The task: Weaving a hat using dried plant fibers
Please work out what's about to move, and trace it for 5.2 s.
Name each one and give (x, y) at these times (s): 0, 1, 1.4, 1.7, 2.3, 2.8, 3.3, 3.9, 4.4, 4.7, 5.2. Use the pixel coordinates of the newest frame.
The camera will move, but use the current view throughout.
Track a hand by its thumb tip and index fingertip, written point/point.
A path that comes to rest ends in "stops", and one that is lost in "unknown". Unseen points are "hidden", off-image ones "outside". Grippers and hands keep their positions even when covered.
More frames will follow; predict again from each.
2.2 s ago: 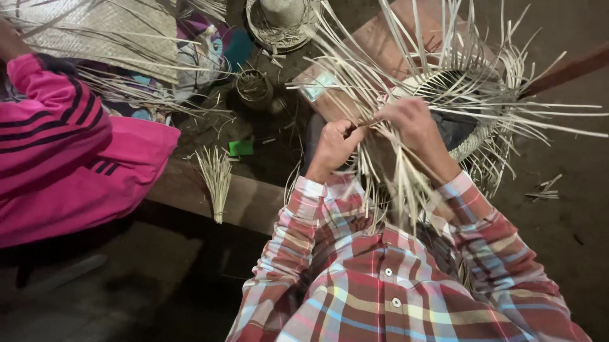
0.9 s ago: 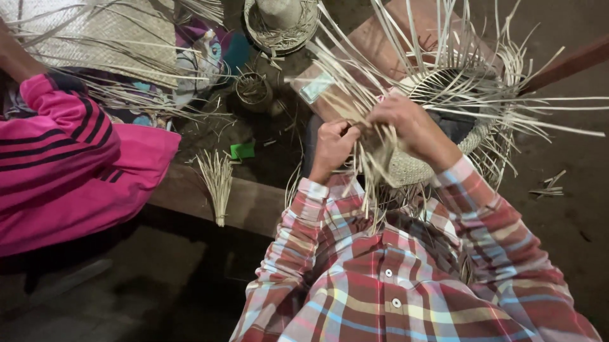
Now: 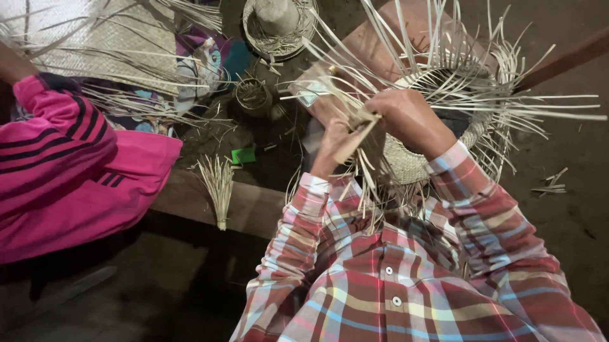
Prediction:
left hand: (373, 129)/(365, 139) (374, 123)/(373, 133) (375, 120)/(375, 118) (371, 124)/(370, 126) (377, 123)/(378, 120) (369, 121)/(376, 123) (379, 113)/(372, 130) (384, 114)/(385, 114) (383, 118)/(382, 118) (388, 114)/(381, 115) (397, 110)/(363, 99)
right hand: (380, 119)/(373, 119) (380, 135)/(375, 117) (382, 119)/(380, 114) (382, 126)/(383, 120) (381, 116)/(384, 111) (384, 111)/(388, 111) (397, 117)/(388, 116) (401, 115)/(393, 110) (390, 104)/(389, 103) (396, 121)/(395, 113) (401, 108)/(402, 103)

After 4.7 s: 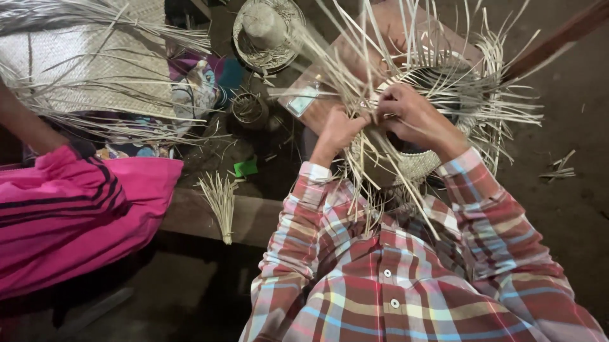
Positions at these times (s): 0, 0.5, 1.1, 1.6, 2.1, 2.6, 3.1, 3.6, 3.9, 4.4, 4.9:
left hand: (373, 119)/(368, 119) (381, 115)/(349, 106) (373, 113)/(362, 111) (381, 114)/(360, 108) (381, 113)/(366, 108) (386, 113)/(383, 104) (381, 114)/(376, 104) (384, 116)/(379, 101) (386, 112)/(384, 105) (382, 118)/(380, 116) (388, 110)/(384, 103)
right hand: (381, 125)/(379, 118) (385, 111)/(385, 107) (376, 109)/(380, 102) (401, 122)/(396, 121) (401, 119)/(400, 125) (372, 75)/(369, 79) (370, 153)/(363, 162) (387, 116)/(379, 102) (384, 107)/(387, 101) (382, 102)/(383, 101) (443, 96)/(445, 90)

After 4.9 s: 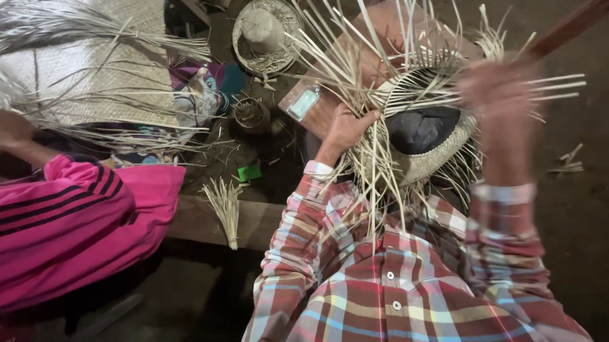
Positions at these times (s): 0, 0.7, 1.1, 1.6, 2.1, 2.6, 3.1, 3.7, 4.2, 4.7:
partly woven straw hat with loose fibers: (423, 122) (423, 121) (424, 119) (423, 117) (417, 117) (413, 119) (410, 120) (413, 120) (410, 120) (408, 121)
left hand: (384, 111)/(380, 104) (378, 117)/(375, 114) (358, 121)/(359, 122) (333, 116)/(341, 126) (339, 138)/(337, 139) (341, 143)/(344, 140) (339, 141)/(341, 146) (329, 139)/(332, 136) (336, 142)/(343, 140) (340, 140)/(341, 141)
right hand: (439, 96)/(440, 89) (374, 113)/(377, 107) (316, 169)/(313, 166) (322, 182)/(313, 177) (364, 146)/(347, 140) (344, 131)/(340, 134) (361, 134)/(350, 129) (362, 132)/(347, 127) (354, 144)/(340, 142) (354, 133)/(341, 131)

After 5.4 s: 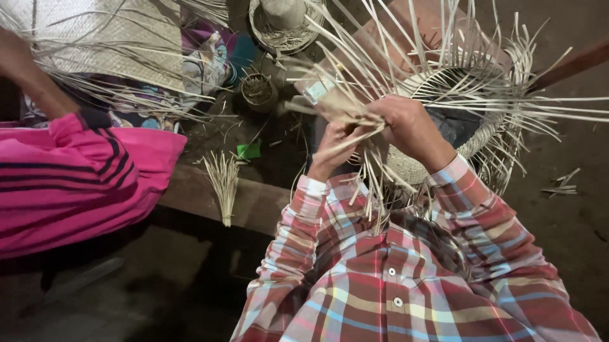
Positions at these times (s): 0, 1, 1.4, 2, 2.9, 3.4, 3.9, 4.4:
left hand: (366, 128)/(370, 125) (370, 130)/(364, 141) (369, 130)/(367, 139) (386, 130)/(371, 143) (375, 122)/(370, 135) (382, 128)/(377, 124) (384, 118)/(377, 127) (382, 122)/(380, 129)
right hand: (377, 121)/(368, 119) (376, 126)/(368, 123) (382, 121)/(375, 119) (377, 117)/(371, 109) (392, 126)/(380, 121) (381, 114)/(385, 113) (404, 120)/(391, 114) (393, 112)/(390, 110)

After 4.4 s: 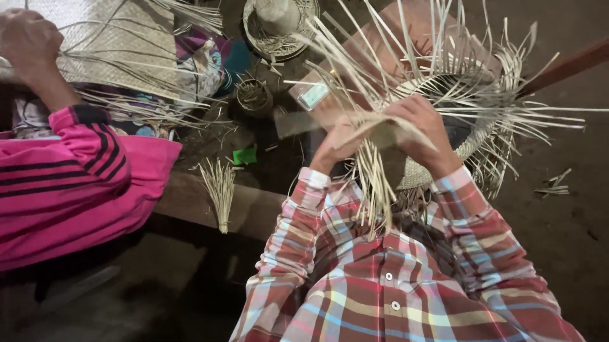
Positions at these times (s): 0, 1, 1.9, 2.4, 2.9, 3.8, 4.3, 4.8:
left hand: (376, 128)/(374, 134) (384, 125)/(379, 127) (383, 125)/(383, 125) (388, 120)/(382, 120) (398, 118)/(384, 115) (399, 105)/(389, 108) (392, 109)/(381, 101) (403, 107)/(389, 111)
right hand: (386, 118)/(384, 116) (387, 110)/(387, 106) (397, 120)/(396, 118) (394, 108)/(397, 106) (403, 103)/(396, 102) (415, 120)/(417, 119) (398, 86)/(403, 64) (393, 133)/(392, 133)

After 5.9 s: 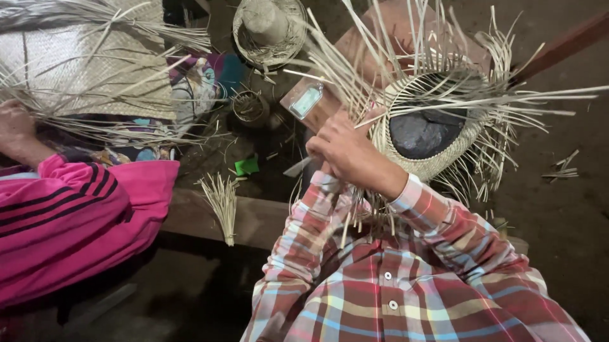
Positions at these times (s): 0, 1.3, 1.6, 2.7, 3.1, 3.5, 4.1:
left hand: (359, 121)/(359, 115) (341, 134)/(341, 134) (338, 133)/(338, 136) (337, 139)/(337, 138) (339, 134)/(344, 140) (350, 141)/(347, 141) (344, 128)/(346, 132)
right hand: (318, 155)/(313, 153) (372, 137)/(364, 115) (351, 113)/(353, 105) (349, 132)/(352, 129) (352, 135)/(344, 138) (357, 128)/(349, 124) (358, 124)/(344, 122)

